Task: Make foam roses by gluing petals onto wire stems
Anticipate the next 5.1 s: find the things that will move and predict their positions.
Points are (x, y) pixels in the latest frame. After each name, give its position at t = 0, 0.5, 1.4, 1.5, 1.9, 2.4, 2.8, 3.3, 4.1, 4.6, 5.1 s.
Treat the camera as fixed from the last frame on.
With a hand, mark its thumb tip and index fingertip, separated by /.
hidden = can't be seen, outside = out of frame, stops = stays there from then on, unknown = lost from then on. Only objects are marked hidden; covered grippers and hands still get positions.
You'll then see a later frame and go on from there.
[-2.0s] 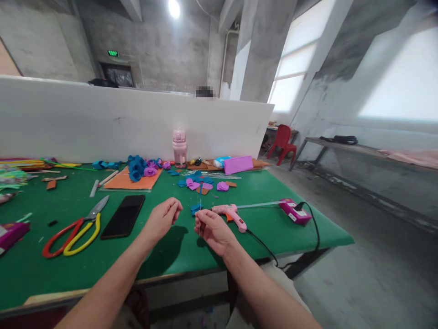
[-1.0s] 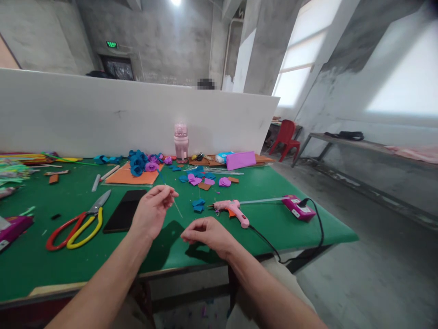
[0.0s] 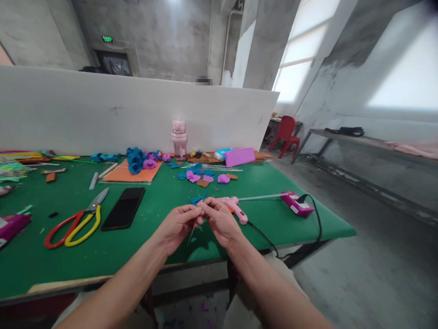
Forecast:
thin wire stem with blue tip: (194, 224) (204, 216) (212, 211) (207, 206) (214, 213) (215, 210) (203, 211) (198, 209) (198, 208) (188, 200) (178, 192)
left hand: (203, 210)/(203, 216) (205, 220)/(205, 225) (200, 219)/(201, 219) (201, 211)/(204, 213) (216, 234)/(216, 254) (177, 229)/(175, 234) (197, 210)/(197, 217) (202, 211)/(197, 218) (203, 212)/(198, 220) (204, 216)/(203, 219) (182, 195)/(181, 201)
right hand: (201, 205)/(203, 210) (210, 196)/(213, 202) (215, 194)/(217, 199) (206, 199)/(210, 205) (219, 191)/(222, 196) (221, 190)/(221, 195) (204, 200)/(205, 206) (202, 202)/(197, 206) (202, 200)/(200, 201) (200, 207)/(200, 212) (216, 195)/(212, 200)

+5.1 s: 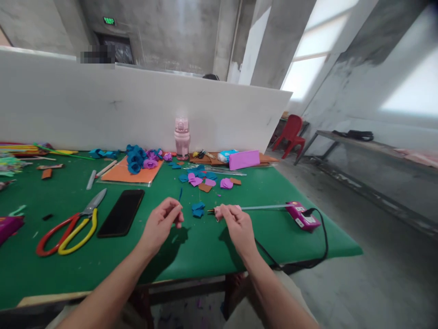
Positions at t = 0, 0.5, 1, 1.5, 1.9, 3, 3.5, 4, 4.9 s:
thin wire stem with blue tip: (179, 203) (160, 197) (163, 196) (164, 198) (165, 201) (179, 208) (182, 208) (176, 204) (191, 232)
blue foam petal: (198, 211) (198, 211) (198, 211) (198, 211) (198, 211) (189, 216) (189, 218) (186, 221) (183, 245)
left hand: (183, 207)/(182, 213) (162, 199)/(161, 205) (164, 200)/(163, 206) (165, 202)/(164, 207) (167, 202)/(166, 208) (186, 219)/(180, 223) (190, 222)/(183, 222) (187, 217)/(181, 216) (192, 235)/(188, 235)
right hand: (220, 209)/(216, 213) (209, 200)/(206, 177) (244, 207)/(201, 195) (203, 200)/(196, 186) (197, 207)/(196, 210) (192, 213)/(194, 214) (191, 219)/(190, 211) (191, 223)/(193, 220) (239, 223)/(243, 223)

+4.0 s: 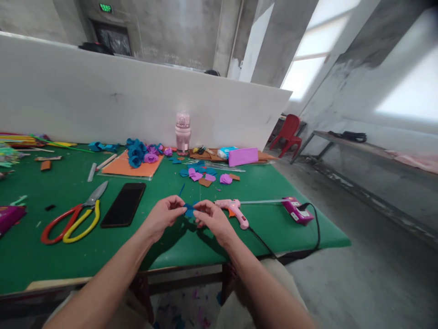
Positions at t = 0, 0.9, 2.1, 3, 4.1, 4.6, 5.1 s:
thin wire stem with blue tip: (179, 196) (193, 222) (191, 218) stops
blue foam petal: (190, 211) (190, 229) stops
left hand: (191, 207)/(184, 207) (195, 226)/(190, 226) (191, 223)/(186, 223) stops
right hand: (194, 213)/(196, 211) (238, 216)/(243, 216) (193, 276)/(181, 237) (184, 327)/(169, 272) (236, 242)/(199, 231) (247, 216)/(248, 202) (241, 210)/(242, 210)

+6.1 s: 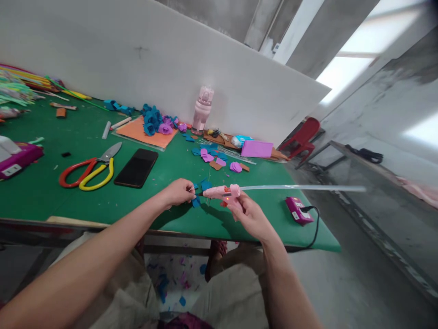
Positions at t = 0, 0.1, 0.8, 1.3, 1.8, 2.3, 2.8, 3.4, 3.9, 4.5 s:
right hand: (230, 205)/(225, 194) (229, 206)/(225, 195) (227, 212)/(222, 210) (226, 212)/(220, 209) (226, 213)/(219, 207) (226, 212)/(219, 208) (227, 212)/(221, 207) (229, 211)/(222, 205) (230, 211)/(224, 208) (226, 212)/(220, 206)

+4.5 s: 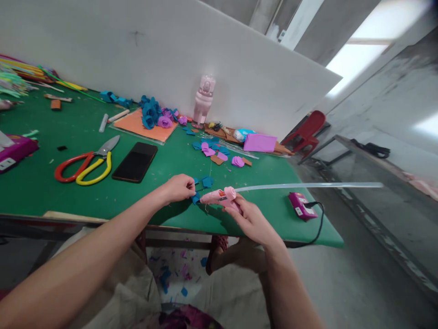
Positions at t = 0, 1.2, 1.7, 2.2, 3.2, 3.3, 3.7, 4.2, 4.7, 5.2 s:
thin wire stem with blue tip: (193, 185) (193, 181) (193, 154) (185, 148) (179, 147) (179, 147) (181, 148) (178, 147) (182, 151) (194, 162)
pink hot glue gun: (224, 196) (246, 178) (247, 183) stops
blue foam petal: (196, 198) (197, 193) (201, 172) (194, 165) (190, 161) (190, 161) (192, 162) (191, 161) (192, 162) (197, 180)
blue foam petal: hidden (199, 199) (195, 180) (203, 183) stops
left hand: (194, 194)/(192, 196) (201, 188)/(193, 189) (201, 169)/(192, 171) (193, 162)/(187, 164) (188, 159)/(182, 161) (187, 159)/(182, 161) (190, 160)/(182, 162) (189, 158)/(181, 161) (190, 160)/(182, 163) (197, 175)/(191, 177)
right hand: (228, 208)/(222, 201) (242, 184)/(243, 186) (234, 170)/(234, 172) (210, 192)/(213, 168) (176, 234)/(173, 196) (178, 234)/(169, 202) (182, 229)/(183, 191) (251, 183)/(238, 172) (252, 176)/(241, 194) (232, 183)/(233, 162)

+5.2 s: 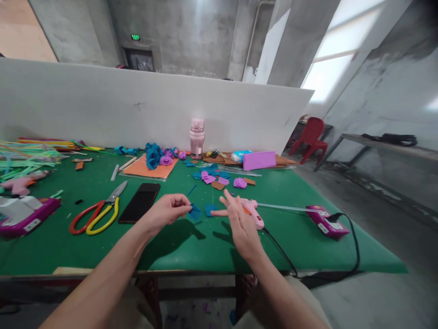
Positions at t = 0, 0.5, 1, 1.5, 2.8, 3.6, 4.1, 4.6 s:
thin wire stem with blue tip: (190, 195) (194, 200) (202, 219) (200, 201) (205, 207) (201, 198) stops
blue foam petal: (195, 212) (199, 218) (204, 232) (211, 216) (211, 216) (209, 213) stops
left hand: (194, 207)/(189, 210) (198, 213)/(194, 216) (205, 225)/(201, 230) (205, 215)/(204, 219) (211, 224)/(207, 226) (204, 216)/(201, 217) stops
right hand: (228, 210)/(227, 188) (212, 221)/(219, 192) (207, 226)/(206, 228) (214, 217)/(214, 220) (217, 213)/(217, 217) (215, 213)/(213, 217) (220, 215)/(214, 203) (220, 219)/(213, 212)

